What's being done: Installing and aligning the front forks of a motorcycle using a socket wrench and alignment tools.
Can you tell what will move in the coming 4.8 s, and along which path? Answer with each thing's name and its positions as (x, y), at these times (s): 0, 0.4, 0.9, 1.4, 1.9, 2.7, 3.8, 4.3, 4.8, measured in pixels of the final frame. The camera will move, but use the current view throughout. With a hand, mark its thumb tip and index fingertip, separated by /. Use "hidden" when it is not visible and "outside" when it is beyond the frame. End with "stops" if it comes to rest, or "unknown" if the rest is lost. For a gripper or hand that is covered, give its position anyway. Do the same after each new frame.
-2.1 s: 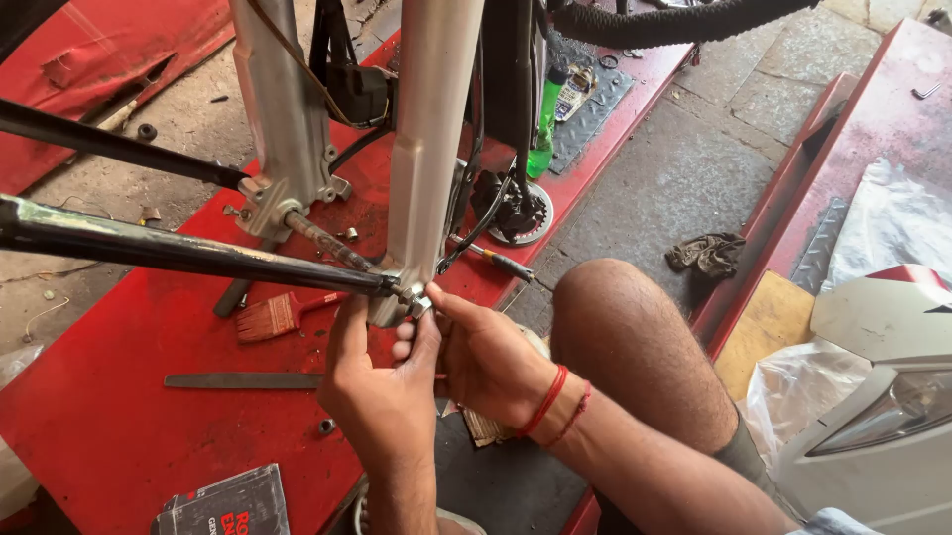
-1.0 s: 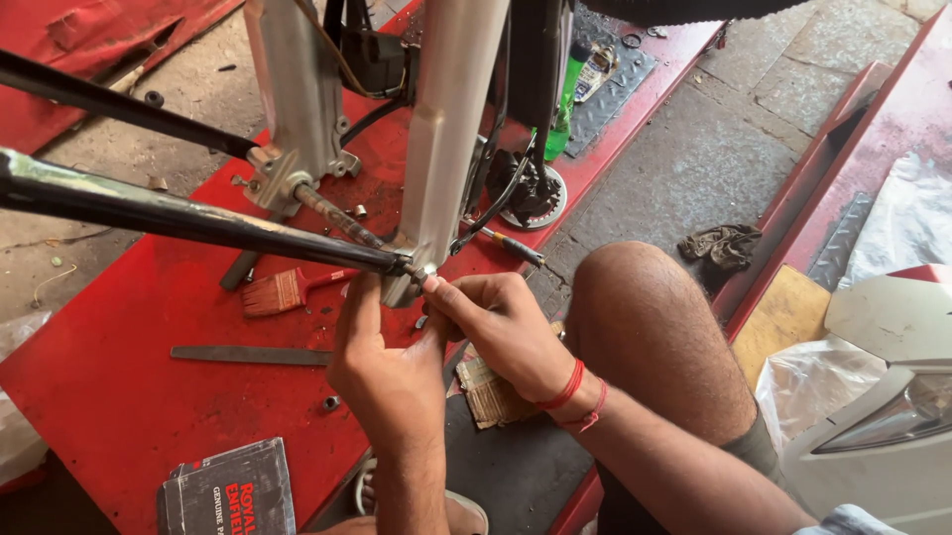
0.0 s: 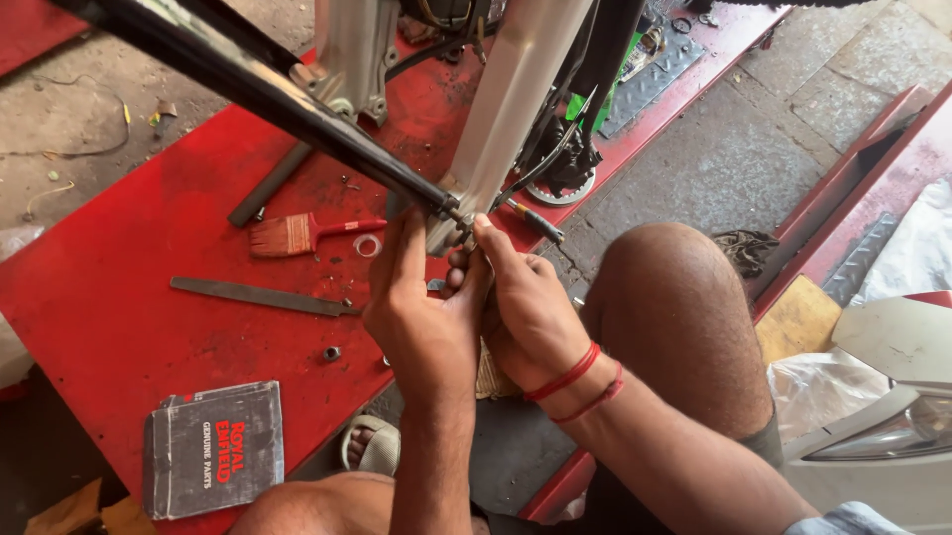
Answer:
socket wrench with chrome socket: (521, 213) (521, 213) (521, 213) (521, 213) hidden hidden hidden (558, 283) (524, 282)
left hand: (475, 243)/(412, 203) (474, 253)/(414, 209) (451, 250)/(418, 210) (449, 242)/(426, 208) (448, 244)/(415, 201) (469, 254)/(392, 209) (488, 249)/(436, 210) (465, 248)/(438, 215) (423, 244)/(432, 222)
right hand: (487, 220)/(459, 253) (520, 218)/(483, 257) (479, 250)/(482, 269) (466, 239)/(472, 260) (494, 220)/(442, 238) (507, 238)/(488, 281) (481, 205)/(480, 214) (536, 295)/(546, 260) (493, 299)/(506, 252)

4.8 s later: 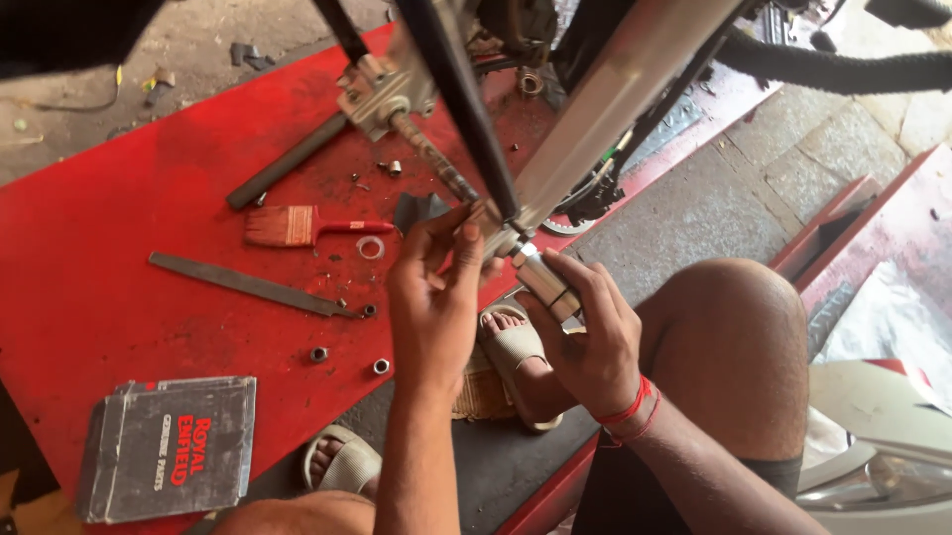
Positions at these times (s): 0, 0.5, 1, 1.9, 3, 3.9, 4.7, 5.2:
silver axle nut: (525, 254) (520, 231) hidden hidden hidden (512, 239) (507, 241) (505, 245)
socket wrench with chrome socket: (550, 288) (549, 281) (542, 284) (551, 284) (549, 284) (571, 304) stops
left hand: (471, 228)/(476, 211) (490, 227)/(490, 211) (507, 252)/(492, 214) (516, 254)/(497, 217) (510, 250)/(502, 226) (508, 249)/(487, 215) (496, 247)/(502, 229) (506, 261)/(493, 241)
right hand: (521, 298)/(550, 252) (525, 283)/(547, 240) (523, 291)/(527, 243) (520, 282)/(541, 242) (530, 278)/(525, 255) (552, 296)/(561, 267) (543, 298)/(559, 263) (551, 303)/(569, 270)

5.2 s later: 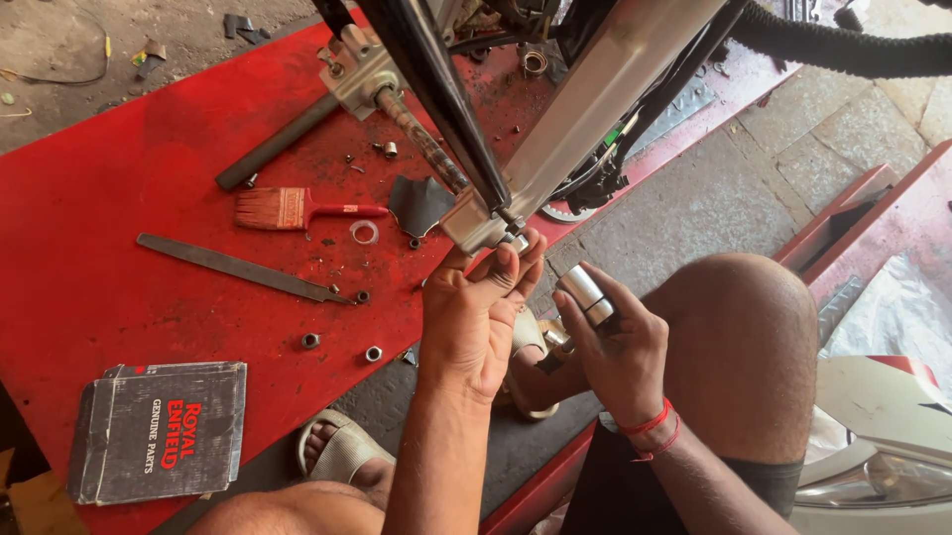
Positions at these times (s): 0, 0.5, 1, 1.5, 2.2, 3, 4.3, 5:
socket wrench with chrome socket: (585, 300) (582, 303) (583, 300) (583, 302) (556, 278) (569, 266) (547, 280) (602, 277)
left hand: (517, 257)/(503, 237) (510, 246)/(493, 220) (514, 258)/(500, 213) (510, 257)/(488, 224) (504, 253)/(491, 220) (505, 255)/(490, 222) (514, 219)/(513, 181) (546, 252)/(504, 183)
right hand: (562, 298)/(581, 264) (558, 301)/(579, 267) (554, 303)/(575, 266) (558, 306)/(579, 269) (535, 283)/(578, 251) (549, 274)/(569, 237) (520, 286)/(554, 259) (571, 267)/(592, 249)

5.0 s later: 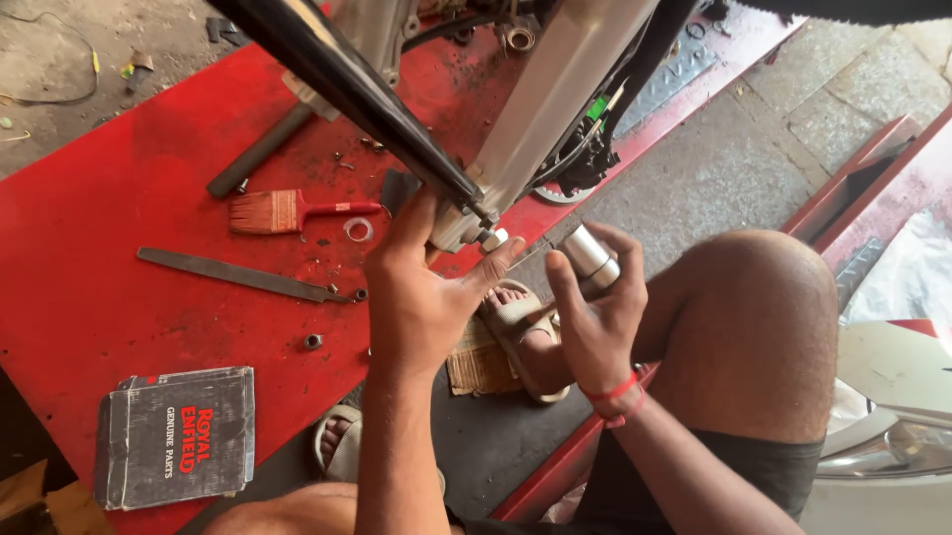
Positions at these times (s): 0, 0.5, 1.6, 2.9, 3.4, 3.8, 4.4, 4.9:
socket wrench with chrome socket: (589, 263) (530, 249) (402, 230) stops
flat metal file: (235, 273) (235, 273) (157, 297) (643, 390) (554, 275) (521, 260) (531, 252) (517, 268)
left hand: (522, 244)/(471, 177) (515, 239)/(466, 177) (537, 246)/(468, 161) (542, 274)/(502, 188) (574, 321)/(484, 188) (561, 282)/(489, 199) (561, 283)/(481, 188) (566, 318)/(478, 186)
right hand: (558, 254)/(580, 233) (499, 236)/(519, 216) (279, 298)/(274, 271) (551, 359)/(538, 333) (491, 323)/(498, 331) (453, 311)/(466, 291) (466, 306)/(468, 292) (463, 323)/(463, 305)

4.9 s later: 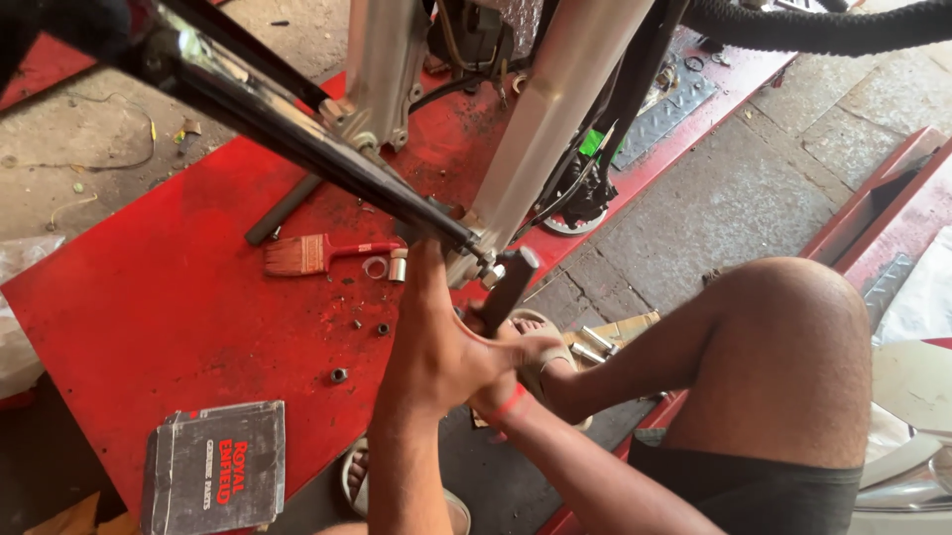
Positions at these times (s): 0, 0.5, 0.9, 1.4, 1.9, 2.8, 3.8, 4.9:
flat metal file: (506, 290) (544, 296) (511, 266) (522, 351) (429, 348) (321, 346) (323, 328) (323, 328)
left hand: (546, 334)/(460, 220) (557, 320)/(464, 209) (536, 289)/(472, 220) (471, 281)/(486, 291) (490, 266)/(516, 263) (520, 251)/(544, 253) (498, 254)/(512, 252) (434, 210)/(464, 215)
right hand: (465, 343)/(465, 327) (477, 336)/(468, 329) (465, 332)/(449, 318) (519, 376)/(508, 356) (447, 377)/(456, 359) (333, 355)/(332, 330) (566, 312)/(553, 308) (511, 245)/(490, 273)

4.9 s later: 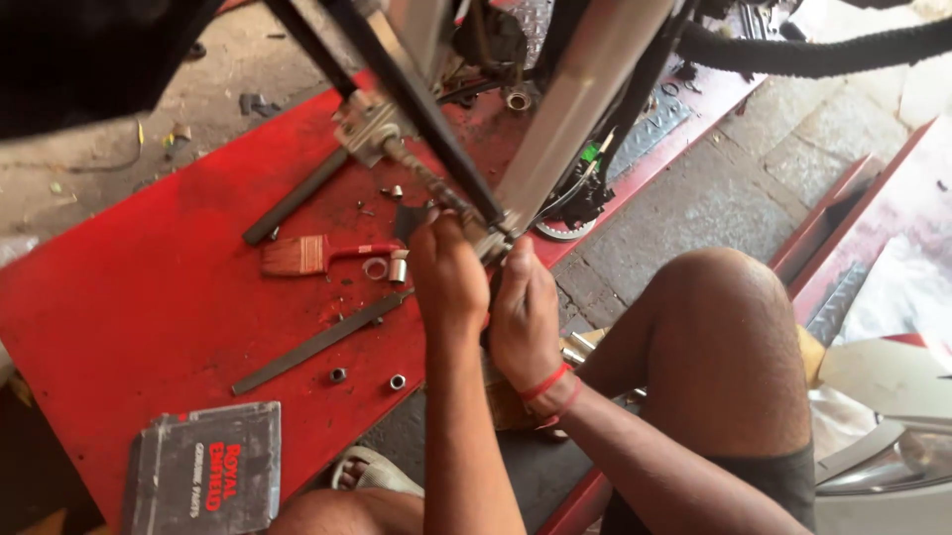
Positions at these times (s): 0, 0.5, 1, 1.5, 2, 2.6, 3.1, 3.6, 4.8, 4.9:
silver axle nut: hidden hidden (501, 253) (505, 244) (495, 252) (509, 270) (519, 283) (522, 274) (527, 268) (527, 266)
left hand: (446, 214)/(473, 220) (443, 203)/(464, 212) (438, 205)/(460, 217) (437, 203)/(461, 216) (433, 209)/(456, 229) (421, 257)/(428, 253) unknown
right hand: (521, 247)/(497, 276) (523, 231)/(518, 265) (522, 226)/(488, 274) (515, 227)/(522, 266) (517, 222)/(498, 278) (534, 262)/(507, 301) (538, 287)/(520, 279) (528, 296)/(534, 273) (531, 284)/(527, 264) (533, 283)/(527, 264)

